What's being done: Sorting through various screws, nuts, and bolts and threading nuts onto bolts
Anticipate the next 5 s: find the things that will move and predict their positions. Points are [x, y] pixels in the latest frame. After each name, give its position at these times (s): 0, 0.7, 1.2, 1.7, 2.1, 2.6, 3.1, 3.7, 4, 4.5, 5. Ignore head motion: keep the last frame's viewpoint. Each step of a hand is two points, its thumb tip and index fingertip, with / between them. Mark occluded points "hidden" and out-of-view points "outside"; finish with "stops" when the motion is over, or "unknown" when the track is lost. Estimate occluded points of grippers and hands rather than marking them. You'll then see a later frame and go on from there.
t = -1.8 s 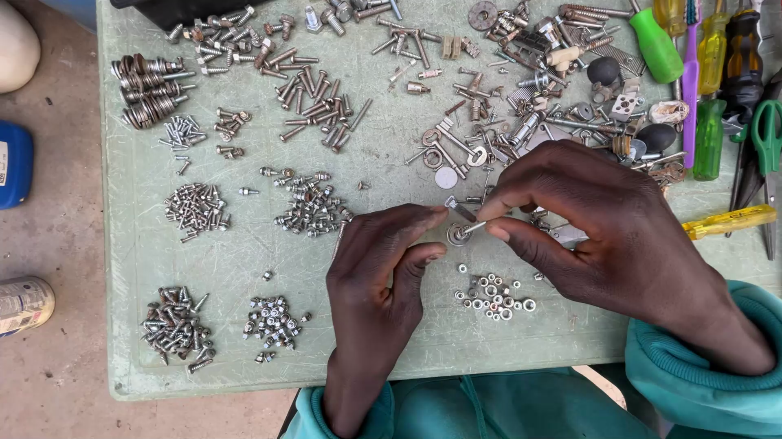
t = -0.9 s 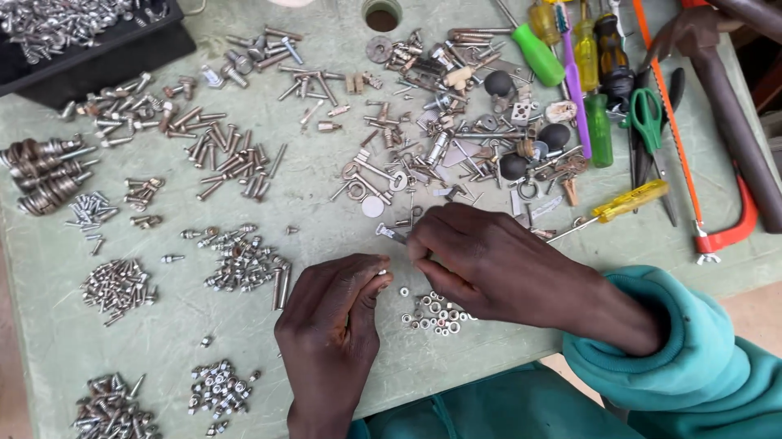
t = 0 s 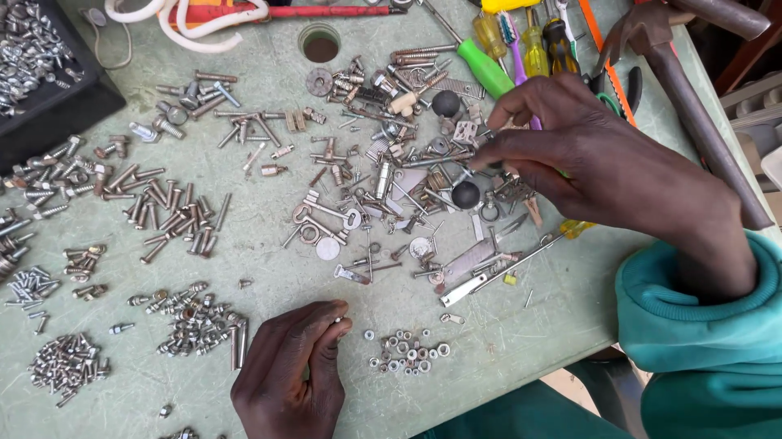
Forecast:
shiny nail clipper body: [467, 289] [467, 289] [467, 289] [467, 289] [467, 289] [467, 289] [467, 289] [467, 289] [467, 289] [463, 273] [489, 191]
white ceramic fitting: [511, 124] [511, 124] [511, 124] [511, 124] [513, 125] [511, 128] [528, 128] [514, 133] stops
right hand: [507, 168]/[476, 166] [537, 162]/[497, 171] [531, 150]/[492, 160] [534, 146]/[478, 140] [509, 122]/[503, 101] [496, 136]/[491, 133] [498, 139]/[504, 126] [426, 338]/[421, 326] [509, 281]/[496, 266] [470, 290]/[463, 260] [455, 279]/[445, 259]

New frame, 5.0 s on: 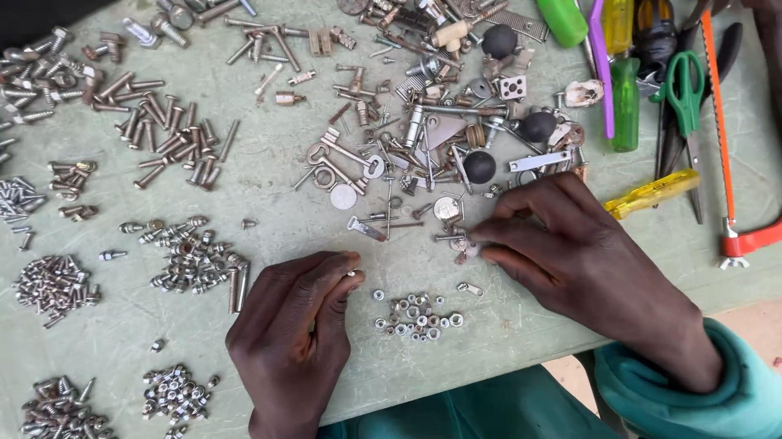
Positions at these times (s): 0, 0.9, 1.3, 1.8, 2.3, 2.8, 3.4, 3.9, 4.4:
bolt stacked with washers: [352, 273] [351, 275] [348, 280] [347, 284] [350, 287] [353, 288] [354, 286] [355, 286] [358, 292]
flat grey metal blade: [479, 244] [563, 181] stops
left hand: [348, 269]/[356, 265] [345, 270]/[356, 265] [343, 276]/[351, 272] [345, 284]/[348, 273] [347, 286]/[351, 277] [351, 287]/[350, 274] [347, 279]/[354, 272] [347, 281]/[355, 276] [354, 289]/[358, 282]
right hand: [483, 257]/[474, 233] [472, 264]/[445, 229] [497, 219]/[470, 193] [551, 153]/[436, 130] [511, 142]/[459, 160] [491, 117]/[434, 123] [569, 112]/[489, 114] [515, 112]/[467, 113] [481, 49]/[417, 27]

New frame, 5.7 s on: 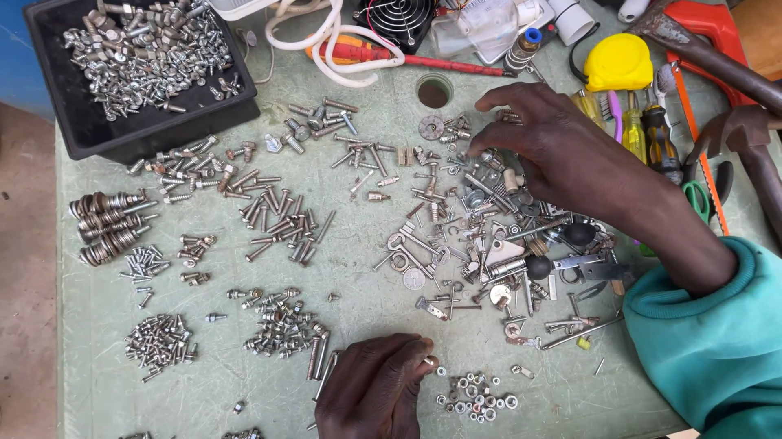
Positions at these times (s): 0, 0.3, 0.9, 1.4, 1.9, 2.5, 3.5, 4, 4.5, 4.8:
long metal spring: hidden hidden hidden [552, 151] [552, 151] [552, 151] [552, 151] [552, 151] [563, 164] [554, 164]
left hand: [430, 354]/[428, 350] [430, 358]/[430, 347] [419, 356]/[424, 342] [423, 363]/[432, 346] [427, 362]/[437, 346] [449, 369]/[439, 347] [429, 354]/[441, 342] stops
right hand: [535, 169]/[472, 153] [516, 150]/[447, 134] [448, 150]/[460, 147] [486, 293]/[480, 294] [453, 339]/[467, 352] [456, 376]/[457, 369] [635, 178]/[624, 167] [573, 172]/[570, 151] [603, 173]/[608, 168] [683, 135]/[670, 165]

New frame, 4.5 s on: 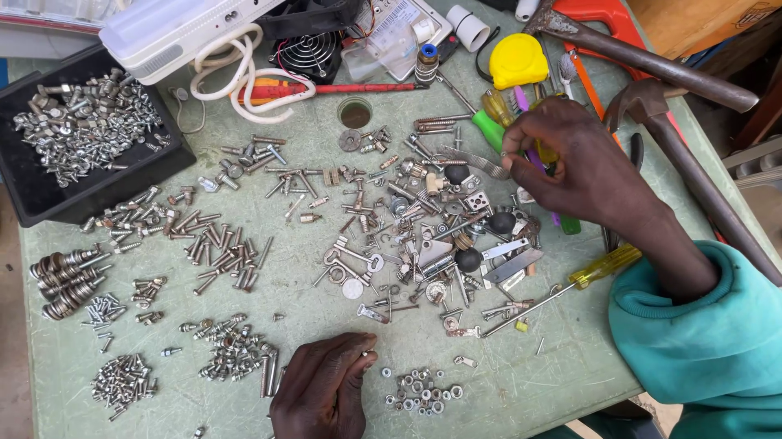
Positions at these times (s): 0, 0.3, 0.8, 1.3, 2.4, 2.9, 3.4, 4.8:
bolt stacked with washers: [367, 354] [363, 355] [340, 351] [345, 345] [346, 350] stops
left hand: [366, 350]/[372, 339] [364, 353]/[371, 343] [344, 355]/[351, 345] [354, 349]/[356, 341] [351, 351]/[356, 342] [351, 351]/[355, 342] [355, 349]/[359, 340] [358, 347]/[365, 337]
right hand: [506, 164]/[508, 158] [561, 120]/[558, 148] [445, 400]/[426, 387] [471, 383]/[451, 348] [486, 237]/[441, 250] [517, 247]/[426, 254] [491, 234]/[433, 238] [482, 226]/[449, 203]

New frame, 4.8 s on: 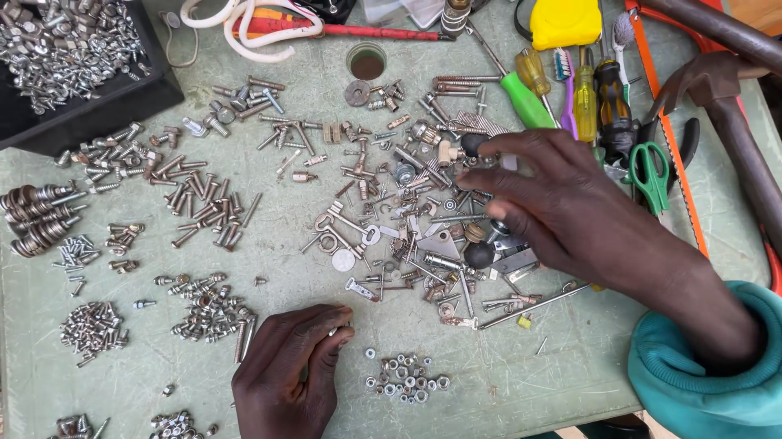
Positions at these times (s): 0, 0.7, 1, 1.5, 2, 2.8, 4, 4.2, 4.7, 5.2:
left hand: [341, 325]/[350, 316] [343, 326]/[348, 315] [340, 328]/[346, 317] [338, 330]/[347, 320] [343, 331]/[346, 320] [343, 332]/[344, 322] [340, 338]/[341, 324] [341, 339]/[343, 325] [326, 337]/[348, 324] [337, 338]/[354, 321]
right hand: [496, 209]/[461, 179] [520, 175]/[474, 150] [578, 165]/[507, 149] [481, 137]/[459, 135] [508, 110]/[455, 113] [433, 85]/[374, 87] [336, 140]/[335, 151] [358, 119]/[344, 136] [553, 111]/[526, 99] [546, 117]/[513, 103]

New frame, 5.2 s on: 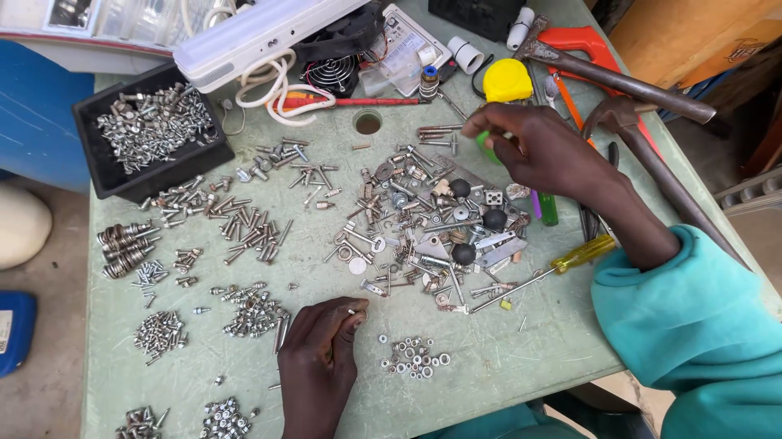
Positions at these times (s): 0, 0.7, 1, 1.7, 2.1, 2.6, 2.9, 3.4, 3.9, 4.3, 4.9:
bolt stacked with washers: [352, 311] [351, 314] [353, 311] [347, 332] [355, 313] [359, 308] [351, 320] [343, 332] [335, 336] [347, 330] [357, 336]
long yellow-handled screwdriver: [582, 254] [582, 254] [582, 254] [582, 254] [582, 254] [582, 254] [582, 254] [551, 246] [540, 262] stops
left hand: [353, 316]/[366, 303] [355, 317]/[365, 309] [352, 312]/[362, 306] [348, 330]/[358, 315] [358, 309]/[365, 303] [355, 309]/[361, 300] [340, 312]/[348, 321] [337, 331]/[345, 325] [342, 340]/[346, 328] [341, 343]/[348, 323] [340, 357]/[354, 339]
right hand: [493, 143]/[469, 136] [516, 169]/[516, 161] [530, 165]/[520, 163] [522, 176]/[526, 172] [549, 182]/[545, 172] [488, 199]/[484, 195] [535, 266]/[513, 248] [511, 249]/[511, 233] [423, 352]/[414, 335] [420, 330]/[415, 319] [354, 341]/[341, 331]

